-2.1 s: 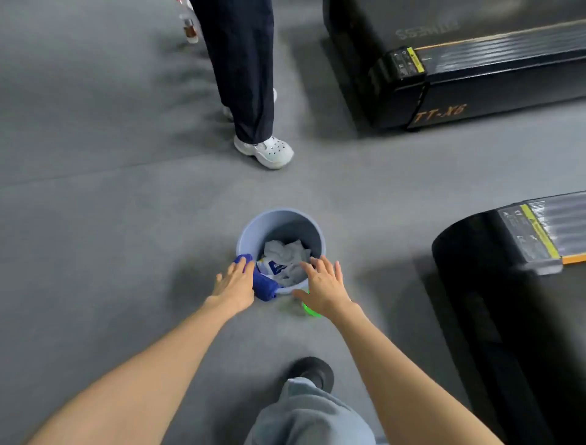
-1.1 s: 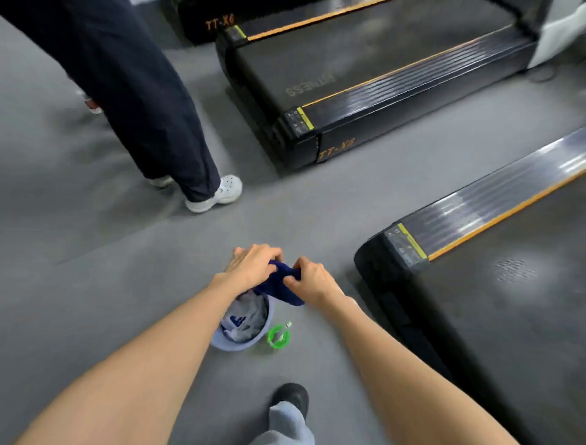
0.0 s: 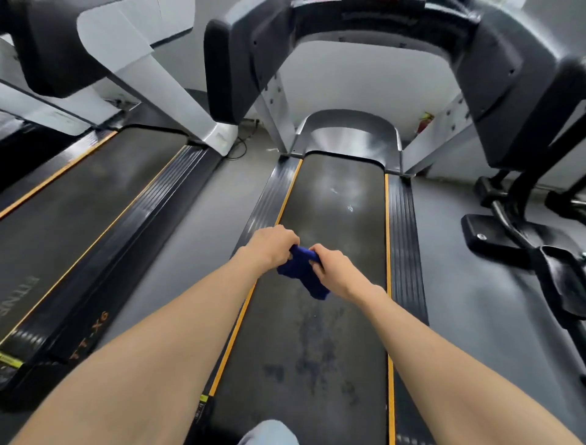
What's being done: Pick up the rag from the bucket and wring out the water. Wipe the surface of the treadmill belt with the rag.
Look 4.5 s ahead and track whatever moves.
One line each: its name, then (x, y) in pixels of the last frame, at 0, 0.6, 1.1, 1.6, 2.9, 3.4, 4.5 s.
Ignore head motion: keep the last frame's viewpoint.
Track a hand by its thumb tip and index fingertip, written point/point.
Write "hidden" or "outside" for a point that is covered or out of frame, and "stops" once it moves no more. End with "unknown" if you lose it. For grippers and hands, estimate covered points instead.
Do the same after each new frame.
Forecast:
blue rag: (304, 271) (335, 135) (364, 103) (357, 141) (345, 166) (323, 162) (317, 156)
left hand: (288, 247)/(294, 248) (319, 122)/(327, 127) (350, 94)/(354, 98) (340, 130)/(343, 131) (313, 169)/(312, 169) (311, 174)/(313, 167) (312, 175)/(313, 167)
right hand: (315, 261)/(310, 258) (342, 129)/(334, 131) (360, 94)/(362, 97) (359, 135)/(358, 140) (341, 167)/(345, 165) (323, 166)/(319, 162) (317, 159)/(314, 152)

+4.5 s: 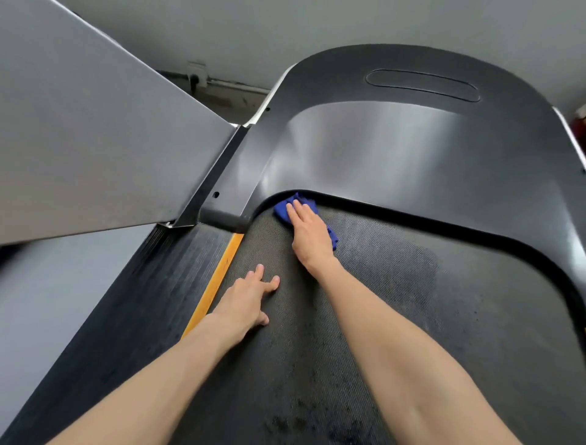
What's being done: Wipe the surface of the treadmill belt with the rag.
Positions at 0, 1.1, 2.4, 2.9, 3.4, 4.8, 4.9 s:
blue rag: (302, 217) (415, 248) (417, 253) (405, 269) (520, 303) (519, 318) (509, 356)
left hand: (270, 319)/(281, 271) (264, 308)/(281, 271) (374, 368)/(349, 305) (375, 371)/(341, 297) (374, 373)/(345, 311) (360, 344)/(350, 295) (375, 357)/(370, 314)
right hand: (300, 226)/(291, 199) (398, 252)/(406, 229) (421, 275)/(404, 247) (397, 289)/(386, 273) (519, 325)/(513, 292) (525, 348)/(507, 304) (526, 400)/(488, 347)

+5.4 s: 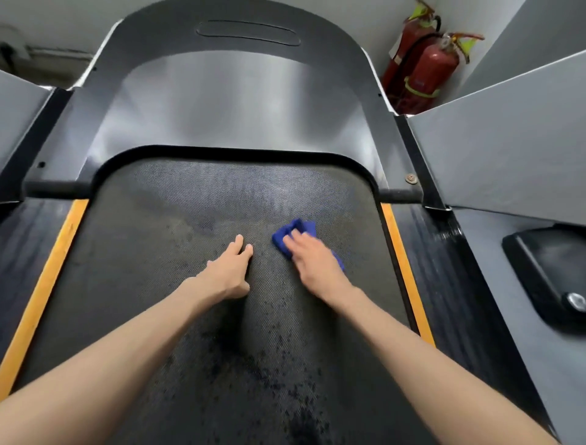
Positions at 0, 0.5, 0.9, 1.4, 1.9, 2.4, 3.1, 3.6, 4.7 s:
blue rag: (301, 241) (305, 241) (352, 215) (288, 230) (351, 220) (319, 225) (198, 244) (175, 219) (128, 220)
left hand: (245, 285)/(247, 243) (243, 292)/(232, 246) (234, 298)/(233, 246) (229, 298)/(230, 246) (216, 290)/(232, 245) (182, 286)/(203, 248) (169, 309)/(142, 248) (155, 313)/(117, 256) (137, 320)/(107, 257)
right hand: (298, 260)/(290, 245) (297, 251)/(290, 238) (350, 215)/(344, 209) (272, 242)/(276, 221) (346, 217)/(339, 201) (309, 220)/(308, 200) (190, 256)/(169, 244) (167, 224)/(153, 221) (137, 229)/(91, 214)

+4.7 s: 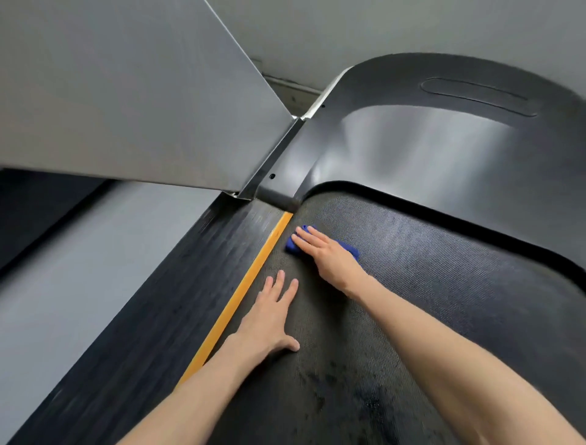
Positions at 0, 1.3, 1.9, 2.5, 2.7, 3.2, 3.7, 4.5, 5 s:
blue rag: (318, 245) (320, 286) (356, 316) (351, 338) (463, 347) (485, 368) (489, 390) (583, 347) outside
left hand: (301, 342)/(296, 273) (249, 355)/(270, 324) (250, 349)/(266, 320) (290, 361)/(306, 331) (290, 367)/(312, 336) (341, 376)/(361, 341) (383, 377)/(407, 346) (437, 379)/(446, 372) (419, 391)/(450, 367)
right hand: (320, 255)/(295, 229) (324, 298)/(301, 268) (340, 313)/(334, 281) (334, 348)/(318, 326) (456, 350)/(445, 315) (479, 375)/(460, 333) (493, 406)/(463, 356) outside/(583, 335) outside

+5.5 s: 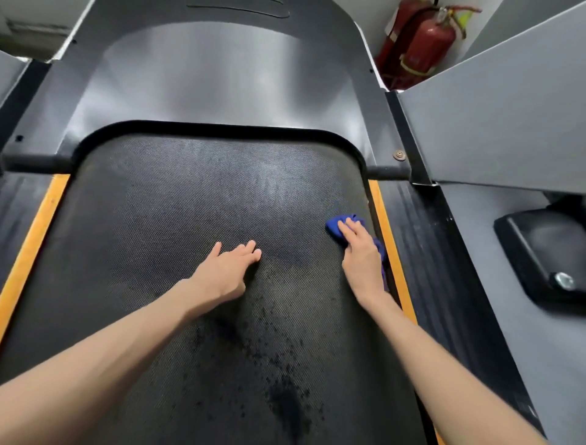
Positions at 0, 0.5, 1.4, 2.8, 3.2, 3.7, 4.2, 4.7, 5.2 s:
blue rag: (353, 236) (355, 239) (359, 259) (292, 263) (244, 274) (236, 259) (236, 238) (233, 243) (181, 263)
left hand: (235, 277)/(260, 245) (236, 293)/(252, 258) (204, 298)/(228, 267) (183, 304)/(202, 270) (162, 307)/(185, 277) (139, 312)/(154, 298) (127, 322)/(142, 307) (119, 321)/(130, 304) (198, 277)/(176, 247)
right hand: (353, 245)/(343, 222) (352, 251)/(347, 220) (352, 265)/(353, 239) (306, 279)/(291, 261) (250, 296)/(234, 278) (245, 272)/(226, 257) (234, 257)/(222, 236) (230, 263)/(221, 229) (233, 258)/(220, 240)

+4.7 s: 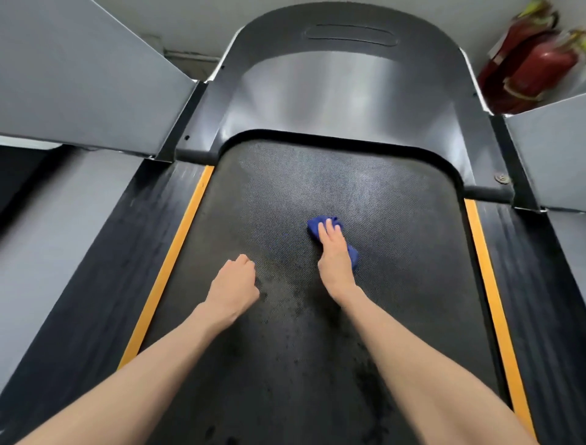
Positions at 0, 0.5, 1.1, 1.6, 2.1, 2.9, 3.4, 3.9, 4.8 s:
blue rag: (331, 238) (289, 247) (244, 208) (261, 217) (237, 221) (226, 237) (214, 236) (232, 244) (226, 203)
left hand: (245, 281)/(250, 271) (302, 260)/(286, 232) (245, 206)/(246, 188) (269, 227)/(271, 209) (236, 233)/(241, 213) (225, 259)/(223, 223) (209, 256)/(209, 217) (222, 267)/(232, 233) (221, 219)/(222, 186)
right hand: (327, 254)/(323, 224) (333, 250)/(322, 233) (324, 260)/(321, 234) (324, 257)/(320, 236) (324, 260)/(321, 233) (325, 260)/(321, 232) (324, 261)/(320, 232) (305, 246)/(304, 216) (293, 230)/(289, 219)

